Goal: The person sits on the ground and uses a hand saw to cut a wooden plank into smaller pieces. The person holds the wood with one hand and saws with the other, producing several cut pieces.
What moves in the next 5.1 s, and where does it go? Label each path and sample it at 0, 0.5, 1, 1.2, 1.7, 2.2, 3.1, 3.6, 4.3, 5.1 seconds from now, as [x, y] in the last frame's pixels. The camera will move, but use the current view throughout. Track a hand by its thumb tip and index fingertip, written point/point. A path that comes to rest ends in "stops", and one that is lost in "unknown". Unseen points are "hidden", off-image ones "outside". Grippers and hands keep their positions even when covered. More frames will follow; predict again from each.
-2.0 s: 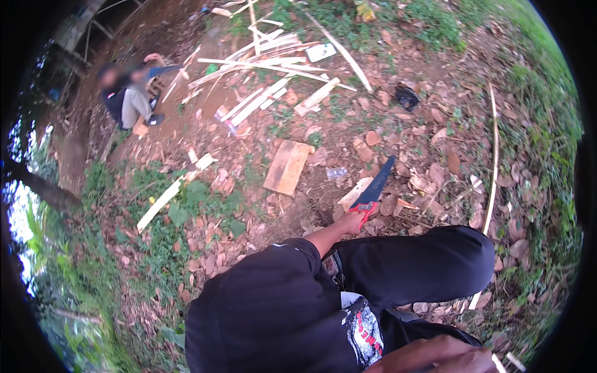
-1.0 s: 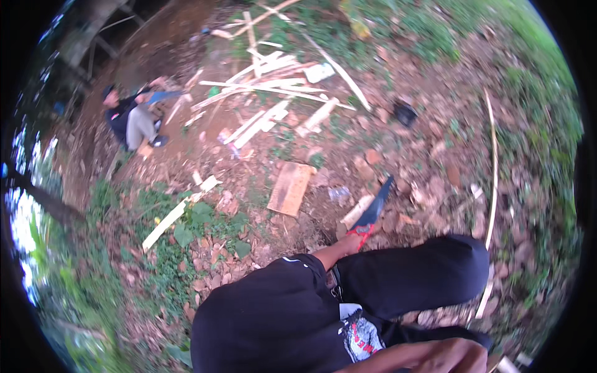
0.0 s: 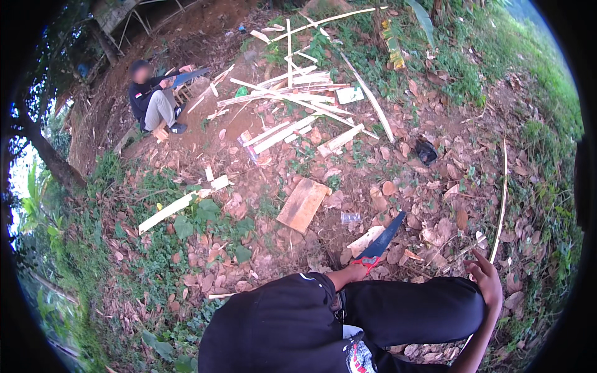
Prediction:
hand saw with red handle: [379, 244] [382, 245] [382, 244] [381, 245] [381, 243] [385, 247] [387, 246] [382, 246] [479, 146] outside
left hand: [363, 281]/[362, 271] [366, 279]/[365, 273] [366, 278]/[365, 274] [367, 279]/[365, 274] [367, 277]/[366, 273] [372, 281]/[370, 275] [377, 281]/[372, 276] [371, 282]/[366, 274] [431, 156]/[416, 169] outside/[451, 370]
right hand: [471, 266]/[475, 251] [476, 268]/[478, 254] [476, 267]/[477, 254] [476, 267]/[478, 254] [494, 281]/[501, 263] [515, 320]/[518, 314] [510, 321]/[514, 317] [511, 317]/[515, 315] outside outside

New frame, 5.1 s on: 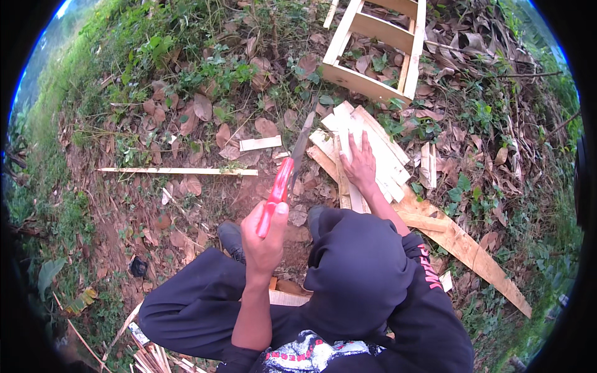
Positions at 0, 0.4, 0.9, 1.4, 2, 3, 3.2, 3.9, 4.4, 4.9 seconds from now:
hand saw with red handle: [287, 168] [314, 154] [317, 156] [316, 146] [320, 142] [320, 148] [327, 155] [324, 159] [334, 168] [322, 167]
narrow pale wooden plank: [354, 186] [361, 208] [362, 213] [363, 215] [364, 213] [366, 216] [368, 218] [366, 212] [361, 208] [345, 179]
left hand: [282, 206]/[283, 220] [310, 186]/[307, 199] [314, 189]/[311, 199] [313, 176]/[313, 191] [323, 171]/[319, 185] [332, 173]/[328, 187] [338, 184]/[335, 196] [335, 192]/[329, 204] [346, 224]/[335, 225] [316, 214]/[312, 227]
right hand: [342, 155]/[351, 133] [342, 154]/[344, 133] [343, 154]/[344, 133] [342, 155]/[341, 136] [342, 154]/[342, 134] [339, 157]/[339, 137] [342, 158]/[342, 137] [341, 153]/[342, 133] [345, 152]/[348, 133] [346, 131]/[354, 138]

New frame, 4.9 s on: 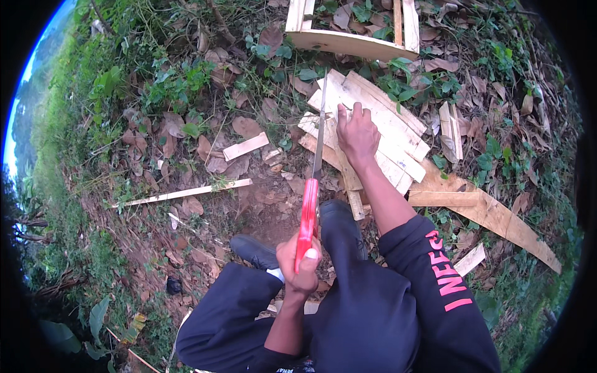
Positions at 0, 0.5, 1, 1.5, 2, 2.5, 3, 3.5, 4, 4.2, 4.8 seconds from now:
hand saw with red handle: [313, 181] [324, 158] [325, 154] [325, 177] [323, 151] [318, 135] [314, 174] [310, 171] [310, 143] [312, 171] [309, 142]
narrow pale wooden plank: [353, 168] [374, 200] [374, 197] [373, 197] [373, 198] [375, 191] [382, 195] [385, 202] [389, 229] [387, 223] [382, 206]
left hand: [313, 248]/[314, 256] [326, 219]/[325, 224] [329, 216]/[328, 224] [327, 238]/[325, 246] [325, 207]/[324, 218] [329, 180]/[326, 194] [321, 227]/[318, 237] [322, 220]/[319, 226] [326, 196]/[322, 201] [320, 234]/[318, 236] [320, 180]/[320, 197]
right hand: [343, 108]/[355, 113] [346, 106]/[357, 111] [346, 106]/[357, 110] [347, 105]/[357, 112] [345, 106]/[356, 112] [345, 105]/[357, 112] [347, 106]/[362, 113] [348, 105]/[364, 113] [350, 109]/[364, 117] [355, 106]/[367, 115] [344, 110]/[358, 112]

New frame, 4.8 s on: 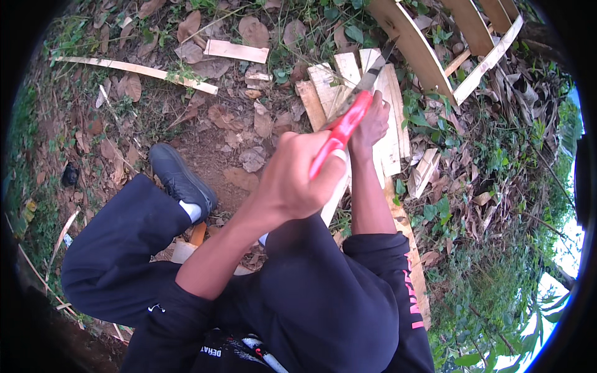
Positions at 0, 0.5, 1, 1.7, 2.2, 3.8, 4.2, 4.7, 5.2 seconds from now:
hand saw with red handle: [360, 103] [343, 140] [324, 131] [311, 149] [317, 152] [346, 117] [328, 134] [322, 130] [317, 143]
narrow pale wooden plank: [336, 194] [341, 176] [338, 177] [327, 202] [325, 219] [326, 210] [331, 179] [324, 185] [325, 180]
left hand: [347, 151]/[325, 165] [314, 202]/[299, 212] [283, 201]/[270, 221] [274, 229]/[268, 238] [281, 228]/[274, 236] [316, 186]/[306, 195] [300, 209]/[290, 213] [295, 210]/[287, 210] [289, 219]/[283, 222]
right hand: [366, 89]/[369, 98] [370, 87]/[371, 96] [362, 85]/[364, 94] [338, 114]/[356, 96] [320, 115]/[353, 91] [323, 118]/[354, 86] [350, 109]/[376, 101] [345, 92]/[366, 109] [344, 89]/[368, 106]

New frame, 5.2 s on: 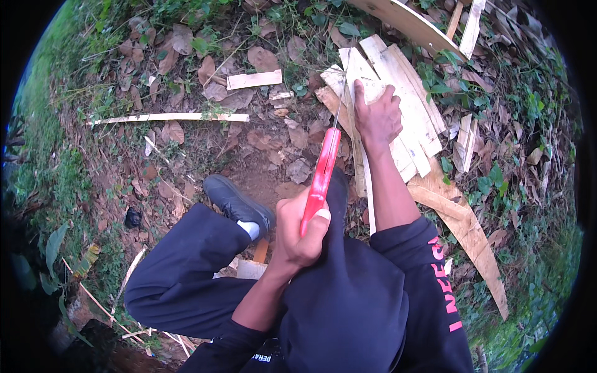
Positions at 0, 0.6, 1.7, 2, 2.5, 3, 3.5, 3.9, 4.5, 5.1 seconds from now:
hand saw with red handle: [333, 136] [333, 141] [334, 146] [339, 118] [344, 126] [344, 130] [343, 123] [342, 119] stops
narrow pale wooden plank: [368, 175] [371, 174] [370, 198] [370, 199] [368, 168] [367, 172] [361, 172] stops
left hand: [322, 211]/[320, 216] [327, 217]/[322, 223] [322, 223]/[318, 228] [327, 186]/[323, 198] [338, 200]/[333, 203] [334, 205]/[328, 209] [327, 195]/[327, 202] [323, 181]/[320, 194] [321, 185]/[318, 192] [321, 179]/[316, 191]
right hand: [357, 84]/[387, 93] [358, 85]/[392, 81] [354, 130]/[370, 87] [351, 127]/[367, 87] [384, 79]/[387, 95] [374, 86]/[389, 96] [375, 84]/[385, 96] [376, 84]/[387, 95] [371, 79]/[383, 94] [364, 78]/[384, 93]

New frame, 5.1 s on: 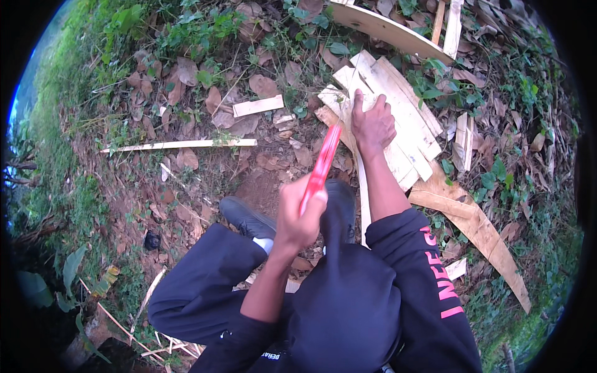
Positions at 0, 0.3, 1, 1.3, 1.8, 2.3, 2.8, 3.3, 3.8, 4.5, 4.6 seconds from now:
hand saw with red handle: [334, 133] [337, 137] [338, 118] [332, 144] [333, 146] [332, 138] [341, 118] [326, 161] [330, 144] [331, 160] [333, 125]
left hand: [321, 193]/[318, 204] [323, 202]/[319, 212] [328, 179]/[322, 190] [319, 211]/[311, 220] [323, 215]/[318, 219] [320, 203]/[314, 212] [332, 176]/[330, 189] [311, 228]/[306, 233] [317, 204]/[312, 210] [321, 215]/[316, 220] [323, 185]/[320, 192]

